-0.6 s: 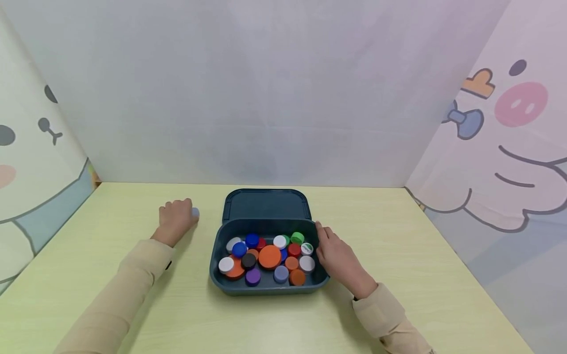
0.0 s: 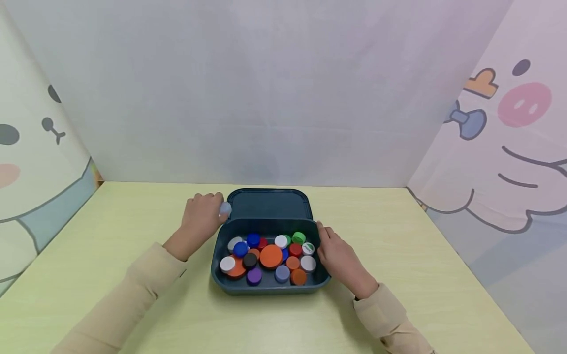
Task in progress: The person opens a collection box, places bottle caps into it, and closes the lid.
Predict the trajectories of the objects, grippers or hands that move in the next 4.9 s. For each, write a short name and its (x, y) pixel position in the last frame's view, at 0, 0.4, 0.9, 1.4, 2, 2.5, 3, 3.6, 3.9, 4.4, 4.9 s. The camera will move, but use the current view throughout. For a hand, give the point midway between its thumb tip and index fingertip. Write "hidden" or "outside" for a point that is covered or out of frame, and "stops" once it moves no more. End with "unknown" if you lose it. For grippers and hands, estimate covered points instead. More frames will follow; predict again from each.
light blue bottle cap: (225, 208) (251, 226) (260, 248) (258, 250) stops
dark teal box lid: (268, 206) (268, 206) (268, 206) (268, 206) (268, 206) (268, 206) (268, 206) (268, 204) (268, 203) (267, 195) (271, 185)
left hand: (220, 212) (249, 231) (257, 254) (257, 254) (235, 209) (221, 210) (219, 216) (217, 214) (218, 211) (220, 196) (219, 185)
right hand: (319, 236) (319, 237) (320, 237) (320, 236) (320, 237) (319, 236) (319, 236) (320, 236) (320, 236) (321, 222) (322, 198)

